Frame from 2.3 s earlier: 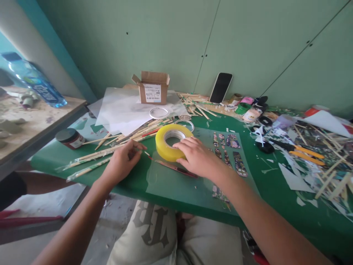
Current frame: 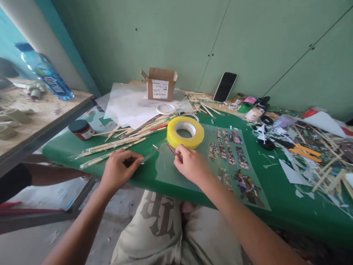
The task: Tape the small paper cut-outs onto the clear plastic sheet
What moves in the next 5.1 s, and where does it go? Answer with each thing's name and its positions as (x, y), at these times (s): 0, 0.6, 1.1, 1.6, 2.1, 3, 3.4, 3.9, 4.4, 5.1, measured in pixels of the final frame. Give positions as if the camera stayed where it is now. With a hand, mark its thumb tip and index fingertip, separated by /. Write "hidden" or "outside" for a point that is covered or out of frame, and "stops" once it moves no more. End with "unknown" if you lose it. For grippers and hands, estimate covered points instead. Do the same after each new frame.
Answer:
clear tape strip: (151, 154) (151, 154) (150, 154) (143, 152) (139, 153) (138, 136) (154, 134) (167, 174) (243, 237) (282, 234)
left hand: (142, 158)/(141, 161) (142, 158)/(141, 161) (141, 157)/(140, 161) (136, 156)/(135, 160) (136, 155)/(138, 157) (134, 131)/(148, 143) (148, 124)/(161, 138) (167, 173)/(183, 162) (230, 264)/outside outside
right hand: (180, 158)/(177, 156) (175, 154)/(172, 152) (177, 156)/(175, 155) (179, 157)/(179, 157) (179, 153)/(180, 156) (178, 154)/(180, 156) (179, 154)/(181, 156) (196, 159)/(181, 169) (278, 224)/(248, 222) (301, 233)/(285, 211)

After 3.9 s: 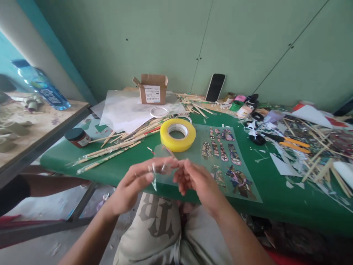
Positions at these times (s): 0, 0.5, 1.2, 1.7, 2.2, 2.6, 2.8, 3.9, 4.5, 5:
clear tape strip: (157, 174) (227, 226) (265, 222) (308, 217) (286, 194) (279, 192) (280, 194) (261, 184) (251, 178) (245, 178)
left hand: (156, 172)/(172, 161) (214, 250)/(256, 248) (250, 253)/(251, 255) (263, 218)/(259, 207) (270, 209)/(265, 202) (269, 207)/(258, 201) (278, 214)/(261, 206) (261, 202)/(239, 212) (257, 195)/(241, 212) (251, 195)/(242, 214)
right hand: (184, 158)/(173, 168) (258, 212)/(235, 214) (282, 220)/(271, 202) (346, 210)/(324, 185) (320, 190)/(300, 173) (314, 183)/(298, 183) (301, 176)/(287, 173) (272, 167)/(260, 163) (242, 156)/(240, 147) (240, 160)/(240, 152)

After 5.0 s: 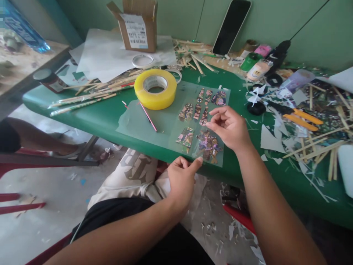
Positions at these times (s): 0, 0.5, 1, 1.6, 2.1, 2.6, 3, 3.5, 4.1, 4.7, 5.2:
left hand: (201, 158)/(185, 171) (202, 157)/(185, 171) (191, 166)/(194, 167) (201, 151)/(201, 147) (194, 157)/(203, 155) (193, 159)/(206, 156) (186, 133)/(196, 134) (186, 132)/(198, 132) (186, 132)/(195, 131) (185, 132)/(187, 133) (179, 142)/(195, 139)
right hand: (206, 124)/(210, 116) (207, 123)/(212, 116) (207, 122)/(211, 114) (209, 120)/(212, 113) (210, 120)/(212, 114) (207, 119)/(208, 112) (208, 119)/(209, 112) (209, 118)/(209, 113) (210, 118)/(210, 112) (200, 120)/(202, 110) (198, 121)/(196, 113)

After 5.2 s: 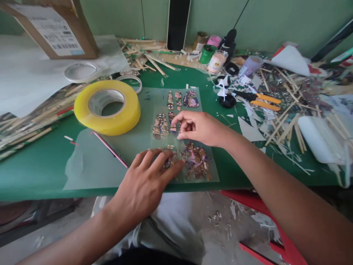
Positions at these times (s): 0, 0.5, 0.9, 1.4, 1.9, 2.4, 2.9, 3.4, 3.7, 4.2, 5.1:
left hand: (164, 173)/(182, 162) (164, 174)/(183, 160) (176, 166)/(184, 160) (177, 165)/(185, 156) (177, 164)/(184, 145) (179, 187)/(180, 158) (179, 178)/(181, 153) (178, 163)/(184, 140) (179, 174)/(189, 161) (66, 147)/(57, 144) (60, 132)/(67, 134)
right hand: (178, 137)/(173, 127) (181, 133)/(177, 126) (205, 140)/(194, 143) (200, 141)/(187, 139) (197, 152)/(184, 139) (180, 157)/(175, 135) (188, 176)/(186, 148) (190, 193)/(185, 174) (197, 194)/(187, 181) (109, 166)/(112, 168) (94, 140)/(89, 122)

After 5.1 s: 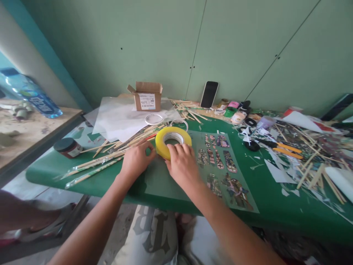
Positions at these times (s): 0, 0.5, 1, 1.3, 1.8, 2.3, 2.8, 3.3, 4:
yellow tape roll: (173, 141) (169, 151) (166, 155) (166, 155) (166, 155) (154, 150) (164, 148) (163, 151) (163, 151)
red and black striped pencil: hidden hidden (180, 172) (175, 178) (149, 168) (150, 164) (162, 161) (159, 165) (151, 163)
clear tape strip: hidden (136, 151) (131, 162) (131, 172) (130, 174) (124, 173) (134, 166) (134, 174) (133, 175)
left hand: (151, 150)/(151, 151) (120, 149)/(120, 151) (112, 170)/(112, 170) (114, 183)/(111, 188) (112, 184)/(109, 190) (109, 185)/(106, 191) (116, 176)/(113, 180) (118, 182)/(113, 187) (116, 182)/(112, 187)
right hand: (168, 158)/(167, 146) (179, 165)/(168, 157) (187, 168)/(181, 158) (184, 182)/(173, 176) (151, 177)/(150, 174) (151, 167)/(155, 154) (161, 163)/(170, 152) (162, 171)/(164, 170) (155, 166)/(155, 164)

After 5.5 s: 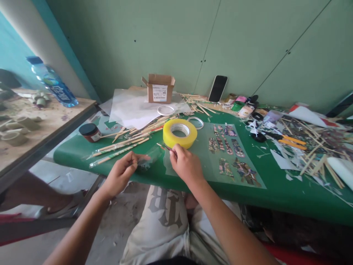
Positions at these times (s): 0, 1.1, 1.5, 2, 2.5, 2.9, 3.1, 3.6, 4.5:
red and black striped pencil: (169, 149) (166, 149) (168, 145) (162, 143) (172, 145) (183, 147) (182, 146) (181, 146) (208, 151)
clear tape strip: (151, 157) (140, 154) (142, 157) (139, 157) (103, 149) (111, 154) (113, 156) (133, 154) (210, 183)
left hand: (140, 162)/(133, 167) (132, 153)/(133, 157) (134, 156)/(133, 160) (130, 156)/(130, 159) (92, 151)/(88, 153) (104, 152)/(104, 156) (108, 153)/(107, 157) (130, 158)/(128, 162) (201, 177)/(196, 186)
right hand: (172, 152)/(173, 153) (170, 151)/(169, 150) (166, 146)/(162, 138) (159, 144)/(158, 145) (171, 146)/(166, 136) (186, 149)/(186, 151) (184, 147)/(183, 149) (182, 147)/(183, 147) (231, 204)/(240, 197)

